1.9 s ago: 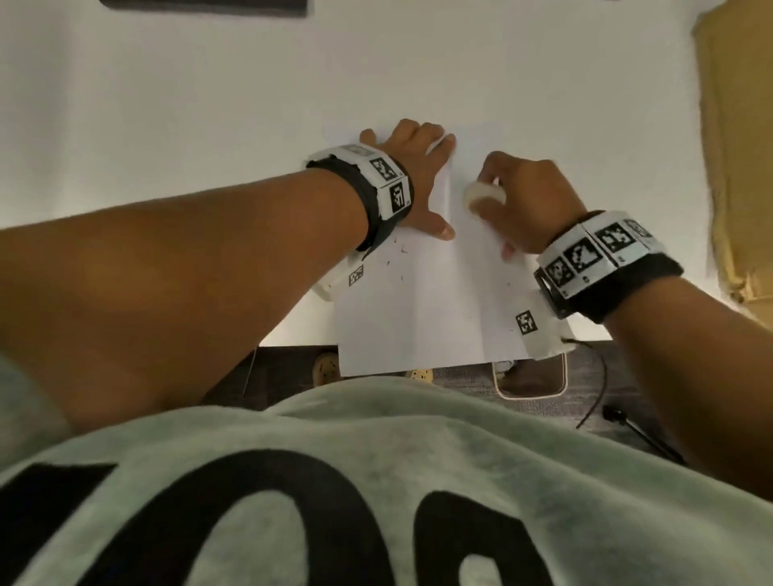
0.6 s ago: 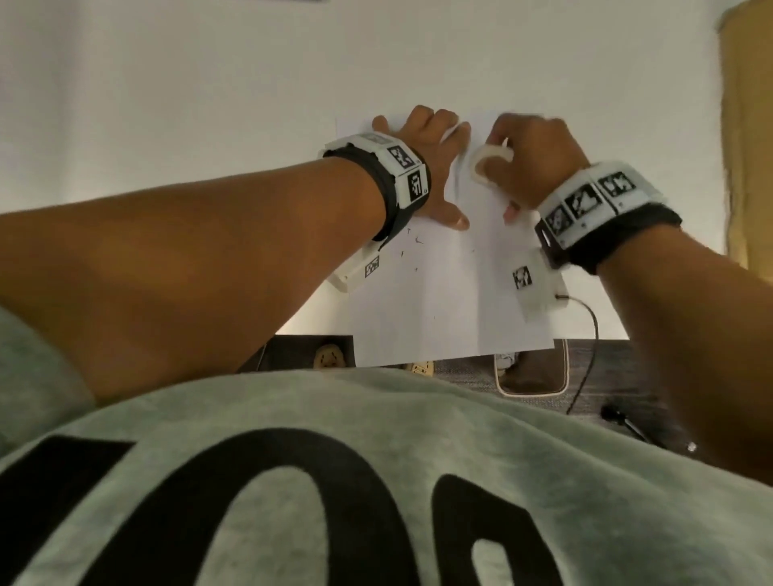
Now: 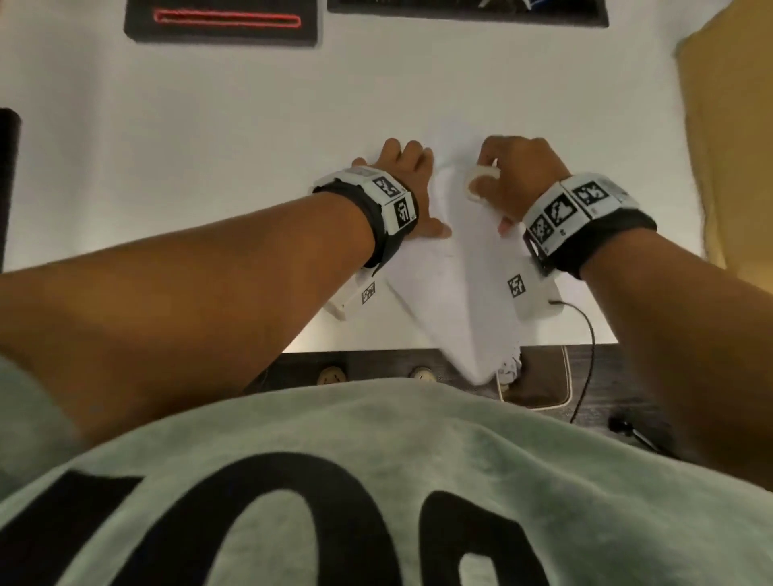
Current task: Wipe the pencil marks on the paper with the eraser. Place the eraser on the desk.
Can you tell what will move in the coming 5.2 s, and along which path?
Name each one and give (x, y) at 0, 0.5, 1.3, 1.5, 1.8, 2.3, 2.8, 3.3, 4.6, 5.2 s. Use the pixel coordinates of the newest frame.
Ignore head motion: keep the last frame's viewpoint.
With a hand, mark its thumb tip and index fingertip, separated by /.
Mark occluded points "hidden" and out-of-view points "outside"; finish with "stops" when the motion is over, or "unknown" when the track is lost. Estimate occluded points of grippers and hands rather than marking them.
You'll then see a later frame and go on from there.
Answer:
white oval eraser: (482, 180) (474, 170) (458, 180) (450, 195) (448, 192) (454, 179) (474, 158) (496, 178) (408, 189) (259, 125)
white sheet of paper: (457, 242) (464, 218) stops
left hand: (453, 232)/(427, 152) (440, 236)/(441, 146) (442, 235)/(433, 140) (443, 236)/(433, 139) (442, 236)/(432, 138) (443, 237)/(434, 136) (443, 236)/(433, 135) (446, 238)/(436, 138) (411, 218)/(407, 201) (253, 130)/(250, 129)
right hand: (476, 180)/(478, 177) (467, 172)/(469, 169) (454, 181)/(454, 178) (449, 194)/(446, 189) (447, 195)/(446, 188) (450, 179)/(451, 172) (472, 155)/(471, 153) (491, 181)/(496, 175) (401, 181)/(422, 181) (448, 231)/(448, 195)

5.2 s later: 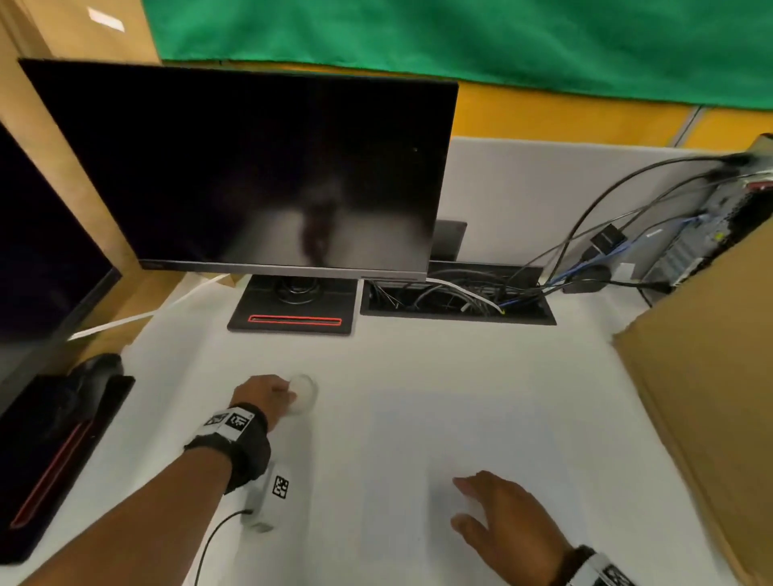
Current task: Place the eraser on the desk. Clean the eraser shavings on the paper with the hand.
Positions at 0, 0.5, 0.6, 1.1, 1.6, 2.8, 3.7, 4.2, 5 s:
left hand: (294, 396)/(292, 394) (349, 461)/(344, 411) (374, 534)/(375, 449) (372, 553)/(376, 452) (366, 560)/(372, 450) (366, 549)/(369, 447) (365, 550)/(364, 443) (364, 552)/(377, 458) (366, 551)/(379, 457)
right hand: (439, 509)/(443, 463) outside/(475, 522) outside/(475, 543) outside/(481, 506) (493, 550)/(507, 487) (407, 528)/(426, 474) (409, 491)/(425, 442) (453, 480)/(468, 436) (396, 439)/(411, 408)

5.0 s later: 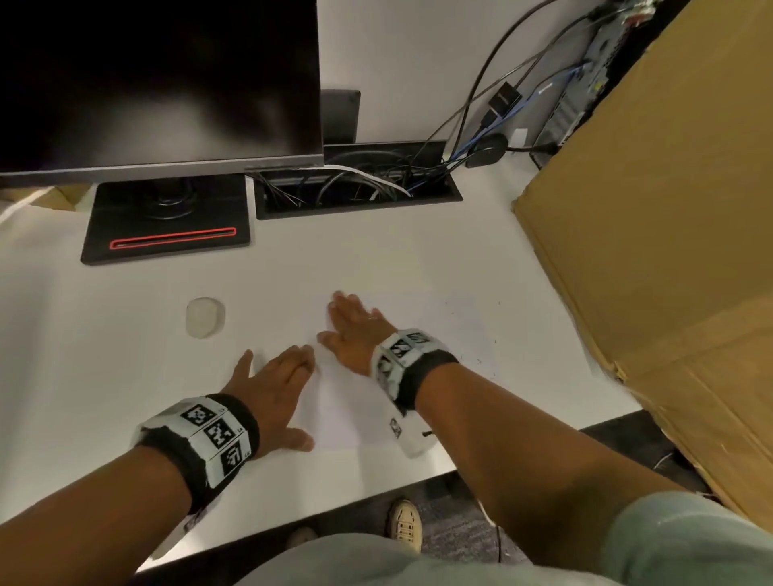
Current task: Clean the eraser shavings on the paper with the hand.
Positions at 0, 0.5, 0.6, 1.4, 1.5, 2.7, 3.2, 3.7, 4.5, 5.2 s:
white sheet of paper: (401, 362) (401, 362) (401, 362) (401, 362) (401, 362) (401, 362) (401, 362) (403, 356) (397, 374) (377, 365)
left hand: (314, 438)/(310, 355) (316, 441)/(307, 355) (315, 441)/(307, 356) (320, 441)/(304, 363) (320, 442)/(308, 360) (326, 450)/(314, 363) (332, 430)/(322, 366) (352, 390)/(333, 368) (303, 386)/(307, 375) (290, 379)/(290, 364)
right hand: (324, 335)/(334, 304) (339, 366)/(350, 325) (389, 351)/(402, 315) (443, 385)/(458, 337) (380, 439)/(384, 377) (387, 480)/(378, 415) (475, 410)/(478, 360) (483, 414)/(475, 362) (358, 423)/(360, 368) (386, 359)/(405, 323)

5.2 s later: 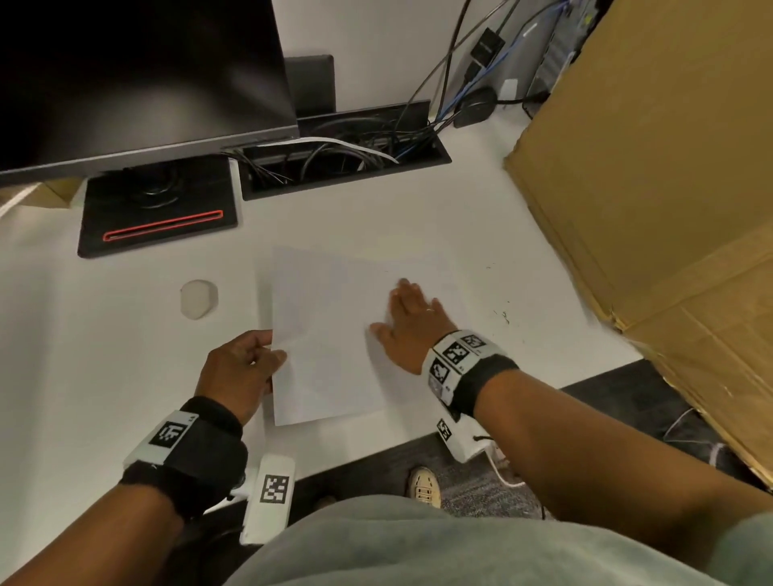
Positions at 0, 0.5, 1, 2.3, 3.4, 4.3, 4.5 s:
white sheet of paper: (366, 331) (358, 329) (355, 321) (347, 305) (338, 295) (332, 286) (326, 283)
left hand: (282, 351)/(281, 337) (271, 352)/(272, 335) (265, 349)/(264, 332) (254, 320)/(252, 302) (250, 314)/(250, 301) (245, 311)/(243, 294) (236, 310)/(232, 293)
right hand: (376, 326)/(395, 290) (401, 297)/(421, 263) (410, 293)/(431, 258) (424, 359)/(447, 316) (378, 399)/(387, 338) (398, 404)/(408, 342) (438, 377)/(464, 324)

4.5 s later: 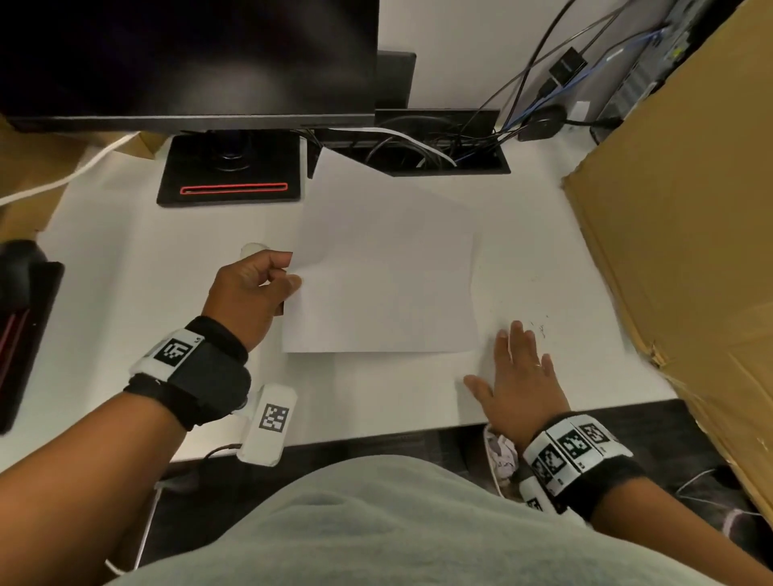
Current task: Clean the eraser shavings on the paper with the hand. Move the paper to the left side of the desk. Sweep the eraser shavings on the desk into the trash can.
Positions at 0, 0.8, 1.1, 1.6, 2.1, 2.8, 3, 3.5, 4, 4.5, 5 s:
white sheet of paper: (382, 263) (218, 281) (200, 267) (208, 261) stops
left hand: (296, 273)/(297, 257) (116, 298)/(126, 279) (156, 300)/(109, 273) (164, 306)/(113, 266) (302, 436)/(280, 353) (429, 368)/(379, 306) (405, 364)/(352, 306) (359, 414)/(285, 362) (360, 406)/(294, 349) (492, 399)/(436, 335) (467, 319)/(440, 264)
right hand: (467, 374)/(500, 329) (441, 385)/(463, 336) (359, 422)/(373, 349) (403, 406)/(429, 348) (425, 412)/(446, 352) (483, 405)/(497, 350) (532, 377)/(568, 347) (562, 373)/(597, 346) (492, 472)/(471, 411) (516, 378)/(524, 331) (514, 318)/(529, 279)

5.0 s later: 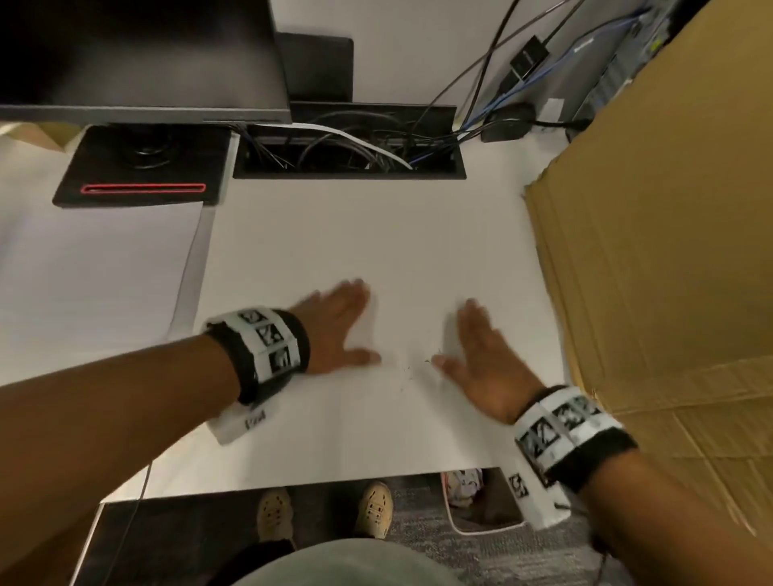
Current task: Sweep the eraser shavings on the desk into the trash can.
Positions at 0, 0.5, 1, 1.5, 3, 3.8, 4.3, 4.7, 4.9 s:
left hand: (379, 354)/(362, 285) (370, 276)/(349, 216) (356, 248)/(340, 195) (358, 242)/(349, 189) (366, 363)/(334, 292) (355, 385)/(320, 308) (338, 490)/(299, 382) (262, 519)/(225, 410) (368, 531)/(338, 422)
right hand: (434, 355)/(462, 306) (430, 295)/(453, 251) (414, 259)/(431, 214) (413, 284)/(422, 236) (429, 349)/(450, 292) (465, 394)/(507, 348) (447, 459)/(498, 408) (482, 501)/(527, 445) (387, 482)/(424, 405)

